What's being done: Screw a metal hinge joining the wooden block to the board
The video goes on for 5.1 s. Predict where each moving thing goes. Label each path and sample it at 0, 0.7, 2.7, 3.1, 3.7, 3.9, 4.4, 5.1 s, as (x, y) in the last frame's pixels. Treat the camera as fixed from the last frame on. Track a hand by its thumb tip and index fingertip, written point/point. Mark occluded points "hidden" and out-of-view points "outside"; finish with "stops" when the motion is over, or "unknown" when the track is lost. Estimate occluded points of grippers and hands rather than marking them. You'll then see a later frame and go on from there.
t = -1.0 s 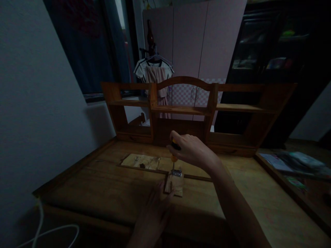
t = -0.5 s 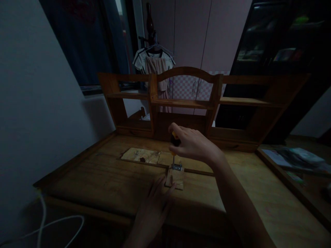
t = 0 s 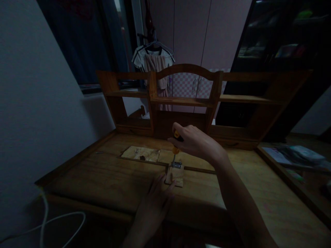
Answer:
yellow and black screwdriver: (176, 147) (191, 144) (188, 145) stops
right hand: (171, 140)/(176, 136) (188, 134)/(193, 131) (184, 134)/(188, 131) stops

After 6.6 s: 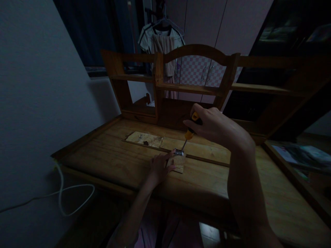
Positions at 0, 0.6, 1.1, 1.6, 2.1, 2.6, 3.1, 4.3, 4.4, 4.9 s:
left hand: (174, 166)/(174, 151) (175, 166)/(174, 151) (174, 166)/(176, 152) (175, 167)/(178, 153) (175, 166)/(179, 155) (176, 165)/(178, 156) (179, 168)/(181, 158) unknown
right hand: (187, 123)/(193, 119) (187, 123)/(194, 118) (188, 124)/(194, 118) (189, 126)/(194, 119) (190, 123)/(192, 119) (191, 122)/(191, 120) (190, 121)/(190, 119) (184, 122)/(182, 116) stops

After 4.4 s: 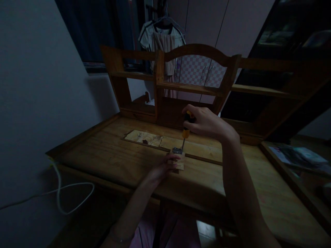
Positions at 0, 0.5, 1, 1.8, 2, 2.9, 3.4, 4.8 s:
left hand: (177, 166)/(179, 159) (179, 166)/(180, 154) (179, 166)/(178, 150) (177, 166)/(178, 150) (178, 166)/(177, 150) (178, 166)/(178, 150) (179, 166)/(178, 150) (178, 166)/(180, 154)
right hand: (185, 122)/(183, 115) (185, 121)/(183, 117) (183, 124)/(182, 118) (190, 120)/(192, 116) (189, 121)/(192, 117) (188, 123)/(190, 119) (189, 124)/(188, 119) (186, 125)/(183, 122)

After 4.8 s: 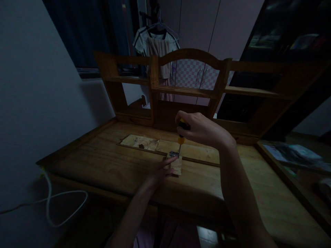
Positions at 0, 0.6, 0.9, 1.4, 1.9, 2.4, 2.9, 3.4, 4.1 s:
left hand: (175, 170)/(177, 158) (174, 171)/(176, 156) (175, 170)/(178, 160) (175, 170)/(178, 164) (175, 171)/(178, 166) (175, 170)/(178, 161) (175, 170)/(176, 154) stops
right hand: (181, 129)/(178, 126) (178, 123)/(178, 121) (179, 121)/(179, 120) (177, 123)/(177, 121) (176, 124)/(176, 123) (175, 125)/(175, 121) (175, 124)/(175, 120) (172, 129)/(171, 117) (175, 130)/(171, 119)

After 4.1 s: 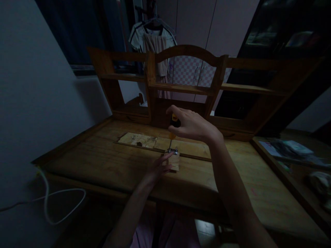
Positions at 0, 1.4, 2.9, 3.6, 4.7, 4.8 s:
yellow and black screwdriver: (173, 132) (177, 135) (183, 132) (181, 129) stops
right hand: (171, 126)/(168, 116) (177, 128)/(175, 120) (180, 122)/(185, 118) (177, 114)/(184, 112) (176, 118)/(178, 115) (175, 119)/(177, 114)

